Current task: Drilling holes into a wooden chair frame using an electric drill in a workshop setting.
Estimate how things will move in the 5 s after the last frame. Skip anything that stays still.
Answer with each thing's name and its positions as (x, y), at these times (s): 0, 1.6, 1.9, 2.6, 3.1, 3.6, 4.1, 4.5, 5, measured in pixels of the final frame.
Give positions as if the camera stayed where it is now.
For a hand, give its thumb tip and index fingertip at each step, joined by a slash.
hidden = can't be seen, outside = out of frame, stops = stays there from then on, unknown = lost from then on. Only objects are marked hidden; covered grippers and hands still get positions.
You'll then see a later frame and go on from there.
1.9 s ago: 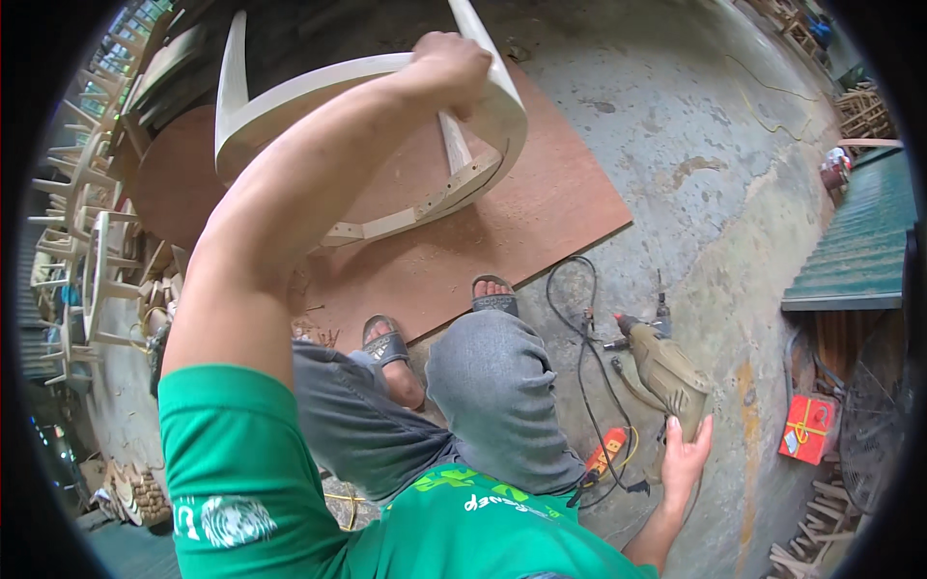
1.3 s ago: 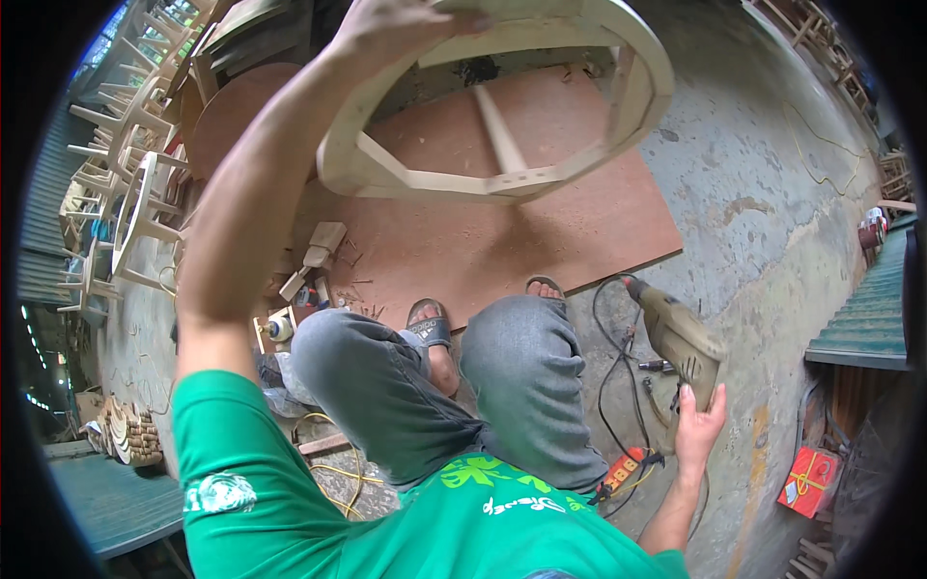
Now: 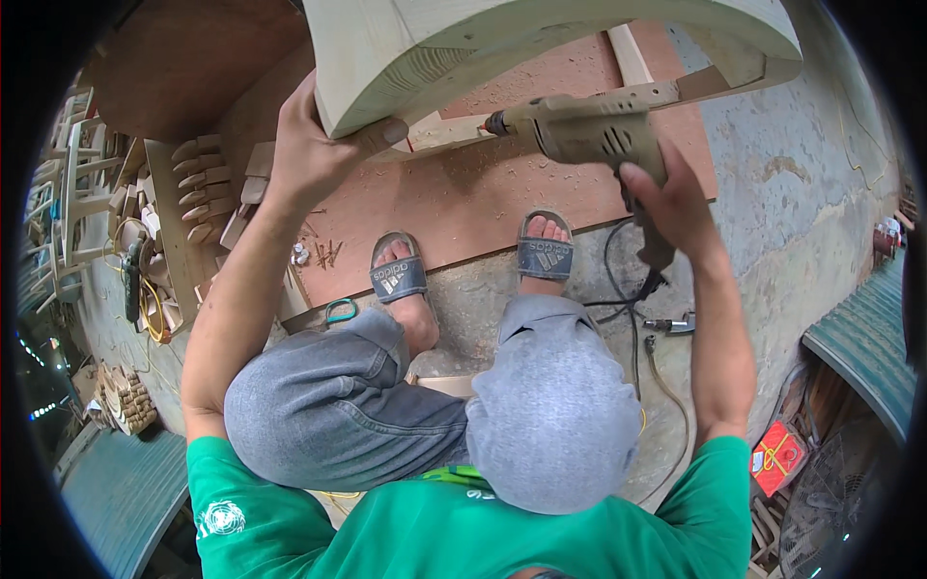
wooden chair frame: (529, 36) (517, 43) (511, 39) (508, 45) (490, 71) (485, 70) (516, 34) (513, 33) (489, 57)
olive corded electric drill: (597, 138) (615, 108) (592, 115) (558, 104) (560, 104) (554, 101) (574, 100) (558, 101) (549, 102)
left hand: (402, 129)/(378, 78) (398, 114)/(375, 75) (402, 115)/(379, 74) (407, 117)/(381, 75) (385, 118)/(355, 85) (389, 107)/(364, 75) (407, 111)/(378, 74) (410, 112)/(380, 72) (404, 120)/(372, 76)
right hand: (628, 163)/(637, 157) (654, 134)/(657, 121) (630, 143)/(633, 134) (584, 127)/(592, 110) (576, 119)/(586, 91) (571, 117)/(580, 95) (617, 132)/(622, 113) (596, 132)/(597, 116) (572, 107)/(582, 81)

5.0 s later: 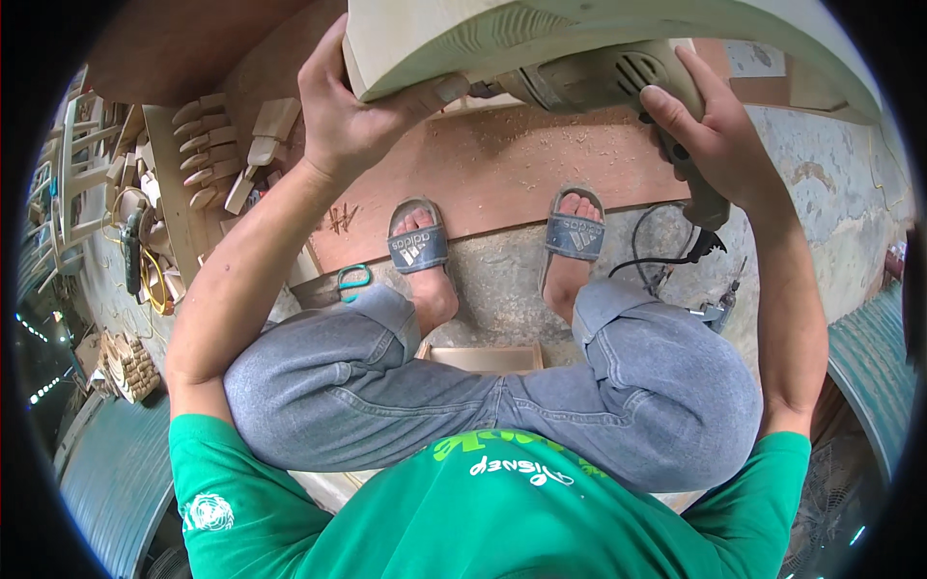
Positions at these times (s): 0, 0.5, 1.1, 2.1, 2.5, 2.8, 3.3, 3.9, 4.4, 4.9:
wooden chair frame: (558, 20) (545, 33) outside outside (834, 86) (677, 30) (624, 26) (624, 17) (627, 18) (586, 3)
olive corded electric drill: (611, 78) (603, 76) (602, 62) (706, 406) (720, 369) (727, 303) (672, 181) (674, 175) (665, 132) (657, 116)
left hand: (451, 80)/(414, 27) (433, 72)/(401, 27) (448, 63)/(419, 20) (784, 97)/(791, 75) unknown
right hand: (641, 90)/(645, 61) (628, 92)/(636, 49) (625, 87)/(629, 44) (681, 454)/(703, 443) (702, 417)/(719, 400) (717, 354)/(728, 337) (684, 230)/(690, 210) (687, 225)/(692, 205) (690, 172)/(696, 133) (686, 151)/(700, 113)

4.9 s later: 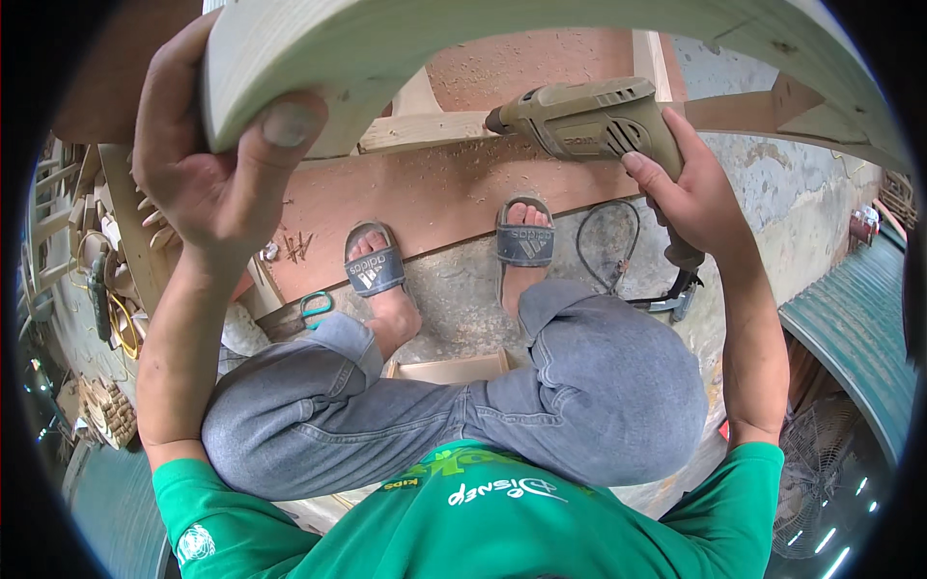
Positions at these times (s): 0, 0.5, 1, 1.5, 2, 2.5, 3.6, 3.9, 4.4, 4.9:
wooden chair frame: (521, 29) (556, 37) (538, 28) (523, 36) (495, 59) (526, 23) (481, 34) (469, 39) (538, 9) (565, 6)
olive corded electric drill: (601, 124) (602, 122) (609, 139) (587, 124) (572, 115) (585, 119) (538, 104) (532, 105) (521, 100) (719, 354)
left hand: (266, 111)/(230, 23) (310, 69)/(269, 11) (282, 63)/(246, 10) (311, 74)/outside (297, 91)/(249, 6) (259, 90)/(228, 38) (282, 110)/(242, 24) (277, 108)/(238, 25) (293, 75)/(258, 29) outside
right hand: (631, 158)/(645, 116) (632, 163)/(633, 119) (649, 189)/(649, 159) (627, 159)/(625, 123) (608, 153)/(618, 102) (632, 173)/(633, 115) (581, 149)/(590, 88) (573, 144)/(593, 77) (592, 146)/(594, 78) (709, 418)/(727, 402)

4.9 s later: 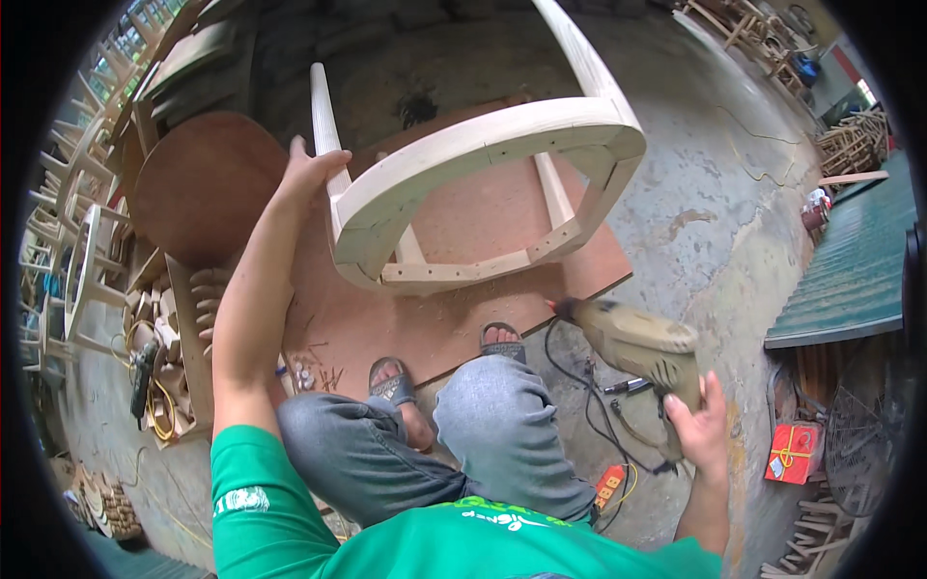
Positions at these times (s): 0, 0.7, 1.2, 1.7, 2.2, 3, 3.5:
wooden chair frame: (485, 181) (501, 193) (458, 235) (458, 239) (463, 245) (457, 252) (461, 238)
olive corded electric drill: (645, 347) (686, 414) (585, 310) (584, 299) (568, 257) stops
left hand: (339, 150)/(317, 138) (421, 144)/(402, 133) (399, 277)/(384, 265) (397, 280)/(382, 266) (396, 280)/(379, 265) (397, 275)/(383, 264) (465, 302)/(461, 298)
right hand: (667, 400)/(676, 379) (690, 458)/(708, 444) (601, 344)/(606, 337) (603, 327)/(606, 320) (582, 268)/(588, 254) (566, 273)/(577, 251) (580, 273)/(588, 243)

